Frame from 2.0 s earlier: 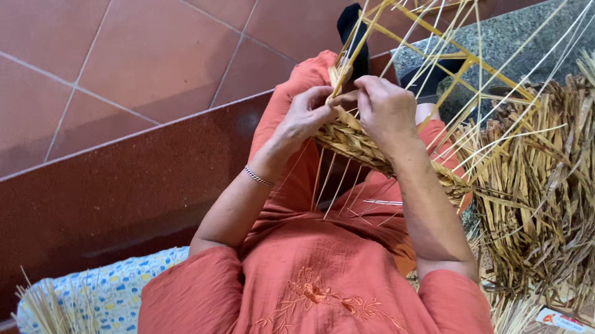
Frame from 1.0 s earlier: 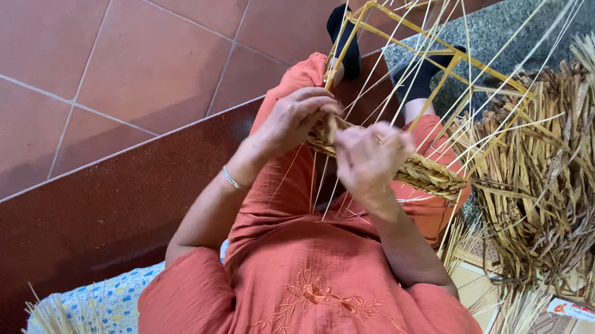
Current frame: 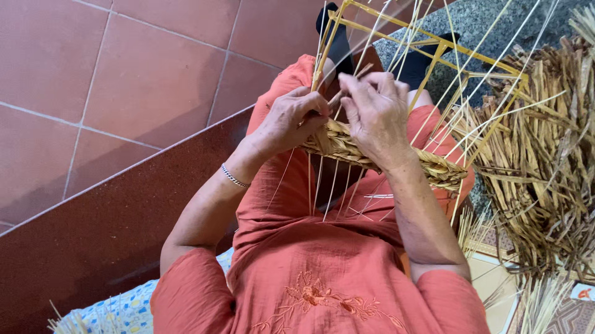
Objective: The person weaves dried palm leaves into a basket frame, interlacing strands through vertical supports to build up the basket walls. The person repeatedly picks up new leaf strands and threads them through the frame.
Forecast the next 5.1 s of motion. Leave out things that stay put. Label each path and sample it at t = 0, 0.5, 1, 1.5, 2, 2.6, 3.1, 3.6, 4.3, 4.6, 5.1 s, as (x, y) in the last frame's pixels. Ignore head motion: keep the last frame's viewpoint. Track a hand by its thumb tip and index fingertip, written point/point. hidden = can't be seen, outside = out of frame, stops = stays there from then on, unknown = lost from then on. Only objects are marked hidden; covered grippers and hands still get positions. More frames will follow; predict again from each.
partly woven basket on yellow frame: (409, 135) (403, 136) (375, 149) (373, 153) (392, 145) (400, 137) (398, 139) (404, 136) (411, 135) (406, 135) (394, 144)
dried palm leaf strand: hidden hidden hidden hidden (556, 141) (327, 122) (337, 124) (340, 105) (355, 117) (347, 119) (363, 149)
left hand: (324, 121)/(323, 112) (317, 127)/(313, 121) (326, 120)/(324, 116) (309, 127)/(307, 119) (321, 125)/(319, 118) (310, 134)/(311, 126) (329, 115)/(342, 98) (337, 109)/(331, 99) (343, 119)/(344, 111) (335, 121)/(333, 114) (337, 117)/(335, 114)
right hand: (338, 104)/(338, 86) (330, 111)/(347, 114) (413, 159)/(417, 161) (468, 139)/(476, 135) (536, 148)/(548, 143) (331, 120)/(345, 126) (333, 141)/(342, 125) (347, 124)/(358, 90) (359, 115)/(366, 106) (351, 121)/(360, 124) (367, 170)/(382, 157)

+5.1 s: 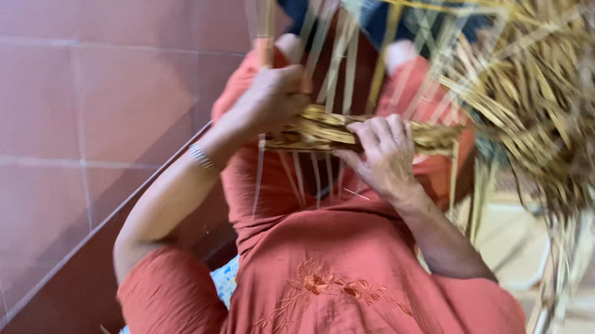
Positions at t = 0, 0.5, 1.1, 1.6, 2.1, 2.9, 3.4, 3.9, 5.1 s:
partly woven basket on yellow frame: (367, 111) (351, 128) (354, 118) (367, 113) (376, 100) (370, 104) (351, 123) (338, 118) (368, 109)
dried palm leaf strand: (335, 125) (380, 171) (365, 158) (379, 154) (375, 148) (380, 150) (377, 164) (370, 90) (397, 130)
dried palm leaf strand: hidden hidden hidden (530, 77) (311, 102) (333, 113) (382, 139) (358, 132) (406, 132)
left hand: (300, 96)/(297, 94) (285, 111)/(283, 102) (285, 118)/(289, 112) (293, 113)/(294, 103) (287, 122)/(288, 116) (288, 98)/(284, 52) (284, 114)/(293, 107) (245, 121)/(243, 113) (300, 149)/(312, 132)
right hand: (344, 147)/(355, 130) (460, 195)/(471, 192) (448, 86)/(458, 81) (530, 81)/(531, 81) (322, 106)/(336, 106) (327, 135)/(344, 118) (326, 153)/(330, 141) (262, 103)/(268, 104) (319, 116)/(337, 108)

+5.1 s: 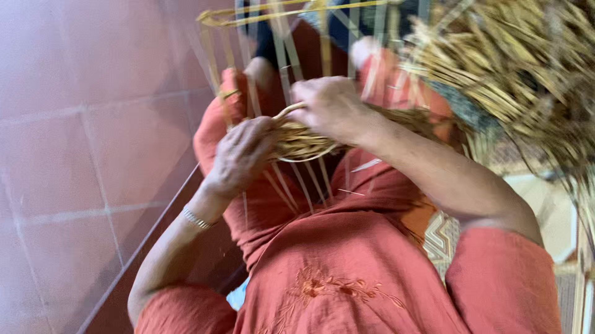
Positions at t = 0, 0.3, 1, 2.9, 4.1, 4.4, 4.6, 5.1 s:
partly woven basket on yellow frame: (330, 102) (333, 100) (328, 97) (225, 91) (332, 120) (330, 121) (330, 121) (332, 129)
dried palm leaf strand: (363, 116) (360, 117) (358, 94) hidden (386, 129) (345, 116) (321, 124) (344, 134)
dried palm leaf strand: (372, 116) (373, 115) (347, 104) hidden hidden hidden hidden hidden
left hand: (273, 152)/(278, 133) (277, 116)/(272, 108) (269, 91)/(266, 69) (250, 74)/(241, 41) (260, 87)/(278, 102) (298, 128)/(293, 120) (296, 124)/(292, 123) (296, 114)/(276, 72)
right hand: (287, 118)/(303, 107) (295, 122)/(313, 114) (440, 72)/(454, 58) (259, 50)/(261, 48) (445, 128)/(442, 132) (371, 134)/(375, 110) (329, 121)/(342, 114) (349, 150)/(367, 138)

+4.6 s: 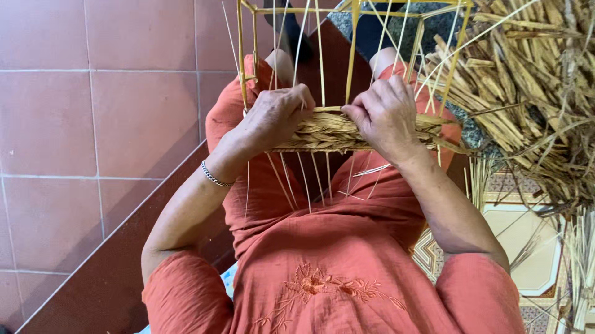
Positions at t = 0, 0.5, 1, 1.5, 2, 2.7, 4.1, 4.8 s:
dried palm leaf strand: (335, 111) (356, 125) (362, 120) (357, 101) (391, 101) (385, 109) (375, 117) hidden
dried palm leaf strand: hidden hidden hidden hidden hidden hidden (380, 97) (372, 23)
left hand: (309, 106)/(306, 105) (310, 99)/(298, 51) (316, 103)/(324, 96) (332, 131)/(322, 117) (330, 114)/(342, 96) (322, 92)/(312, 90) (334, 118)/(344, 93) (331, 110)/(337, 109)
right hand: (343, 109)/(357, 104) (358, 142)/(378, 132) (383, 123)/(391, 120) (379, 97)/(403, 88) (453, 105)/(475, 104) (449, 116)/(453, 100) (396, 91)/(414, 82) (354, 82)/(347, 55)

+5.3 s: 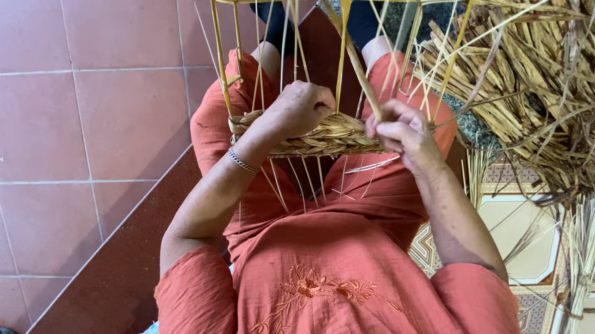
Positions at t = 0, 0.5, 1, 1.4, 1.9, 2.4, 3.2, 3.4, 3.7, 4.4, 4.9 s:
dried palm leaf strand: (364, 83) (388, 117) (390, 128) (395, 131) (395, 126) (367, 120) hidden hidden hidden hidden hidden
dried palm leaf strand: hidden hidden hidden hidden (513, 62) (372, 103) (374, 125) (390, 137) (410, 120) (410, 102) (383, 124)
left hand: (330, 106)/(330, 106) (231, 91)/(219, 72) (272, 120)/(272, 103) (325, 141)/(336, 128) (324, 138)/(340, 118) (328, 137)/(339, 123) (330, 121)/(338, 110) (328, 114)/(333, 105) (340, 120)/(348, 111) (350, 105)/(355, 91) (352, 97)/(345, 89)
right hand: (381, 124)/(376, 121) (476, 105)/(460, 118) (533, 130)/(590, 124) (492, 57)/(515, 38) (513, 71)/(517, 65) (388, 106)/(394, 108) (365, 140)/(373, 132) (399, 159)/(415, 155) (470, 109)/(471, 112) (448, 99)/(452, 94) (386, 129)/(402, 129)

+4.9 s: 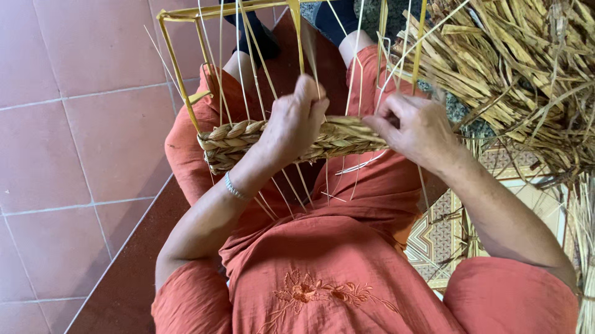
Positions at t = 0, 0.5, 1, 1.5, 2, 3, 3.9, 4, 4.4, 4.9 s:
dried palm leaf strand: (363, 121) (377, 118) (372, 117) (390, 105) (368, 117) (388, 118) (372, 117) (370, 118) (377, 117) (397, 137)
left hand: (326, 97)/(317, 90) (340, 103)/(342, 106) (342, 114)/(345, 98) (351, 135)/(353, 125) (343, 125)/(340, 118) (351, 104)/(359, 100) (361, 135)/(353, 128) (360, 124)/(350, 123) (362, 124)/(359, 109) (353, 112)/(353, 95)
right hand: (368, 124)/(385, 123) (389, 130)/(385, 120) (375, 133)/(376, 128) (433, 107)/(438, 96) (383, 121)/(387, 107) (408, 132)/(408, 126) (371, 117)/(386, 111) (374, 117)/(389, 111) (389, 118)/(410, 116) (435, 100)/(436, 110)

